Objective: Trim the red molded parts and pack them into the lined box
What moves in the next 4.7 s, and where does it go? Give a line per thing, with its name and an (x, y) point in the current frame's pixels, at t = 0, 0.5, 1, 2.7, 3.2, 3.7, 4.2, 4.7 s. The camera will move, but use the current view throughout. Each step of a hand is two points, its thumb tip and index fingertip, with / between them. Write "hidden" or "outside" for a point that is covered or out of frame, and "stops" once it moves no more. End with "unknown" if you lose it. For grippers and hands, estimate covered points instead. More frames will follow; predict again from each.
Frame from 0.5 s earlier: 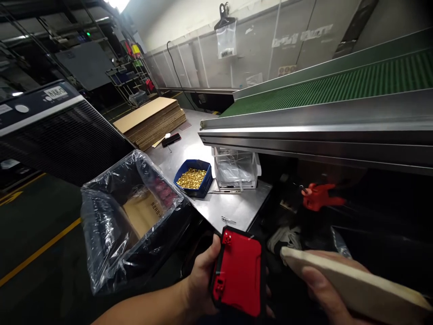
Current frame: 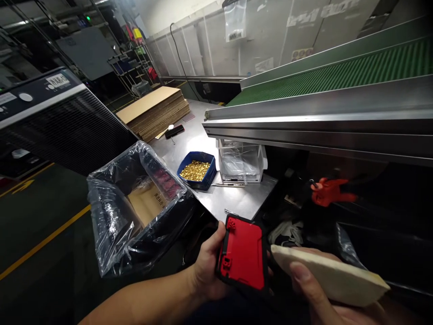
red and black molded housing: (244, 254) (245, 256) (237, 259) (253, 269) (258, 266) (240, 263) (220, 256) (224, 256)
beige half-round pad: hidden (324, 266) (245, 195) (247, 198) (247, 198) (247, 198) (254, 202) (258, 200)
left hand: (222, 221)/(264, 243) (222, 225)/(258, 239) (232, 263)/(251, 235) outside/(255, 234) (230, 224)/(235, 231) (205, 220)/(241, 220) (189, 213)/(224, 220) (197, 214)/(227, 225)

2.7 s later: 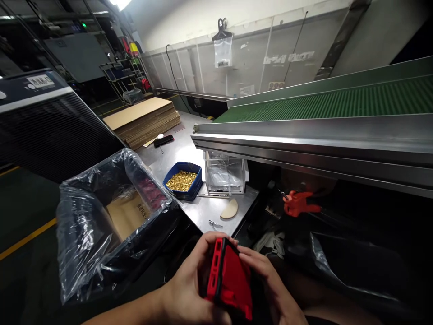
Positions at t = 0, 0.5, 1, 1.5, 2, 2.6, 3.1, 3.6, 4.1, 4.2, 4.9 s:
red and black molded housing: (229, 279) (234, 276) (219, 275) (200, 269) (204, 269) (202, 268) (204, 271) (198, 274) (203, 285) (204, 286) (204, 296)
beige half-round pad: (230, 209) (230, 209) (230, 209) (237, 212) (241, 211) (233, 208) stops
metal nail clipper: (215, 225) (215, 225) (215, 225) (215, 225) (215, 225) (220, 224) (222, 233) (212, 246) (201, 260) (199, 260) (201, 266)
left hand: outside/(232, 244) (210, 234)/(216, 242) (186, 231)/(221, 231) (172, 224)/(206, 231) (180, 225)/(210, 236) (175, 224)/(203, 230) (177, 222)/(206, 230) (177, 227)/(210, 236) (183, 226)/(215, 241) (184, 224)/(216, 244) (193, 233)/(222, 254)

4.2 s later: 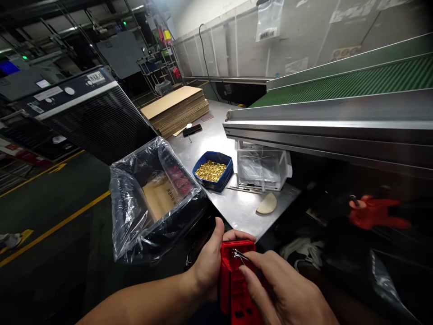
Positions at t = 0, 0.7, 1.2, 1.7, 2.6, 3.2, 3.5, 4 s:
red and black molded housing: (241, 283) (238, 291) (246, 286) (237, 277) (236, 280) (241, 292) (243, 294) (245, 298)
metal nail clipper: (240, 256) (241, 262) (275, 230) (242, 220) (237, 221) stops
left hand: (219, 214)/(252, 241) (225, 224)/(258, 253) (219, 224)/(260, 253) (207, 223)/(239, 239) (213, 223)/(246, 241) (222, 225)/(256, 249) (222, 225)/(255, 248) (220, 228)/(257, 254)
right hand: (248, 273)/(241, 264) (252, 273)/(242, 271) (276, 239)/(276, 233) (240, 223)/(243, 217) (264, 242)/(258, 234) (267, 298)/(255, 255) (273, 301)/(255, 266) outside/(263, 259)

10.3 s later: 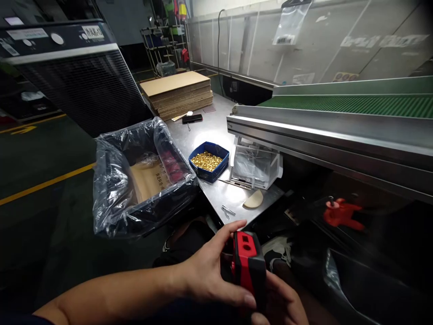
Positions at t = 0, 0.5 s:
left hand: (256, 320)/(244, 223) (254, 308)/(242, 233)

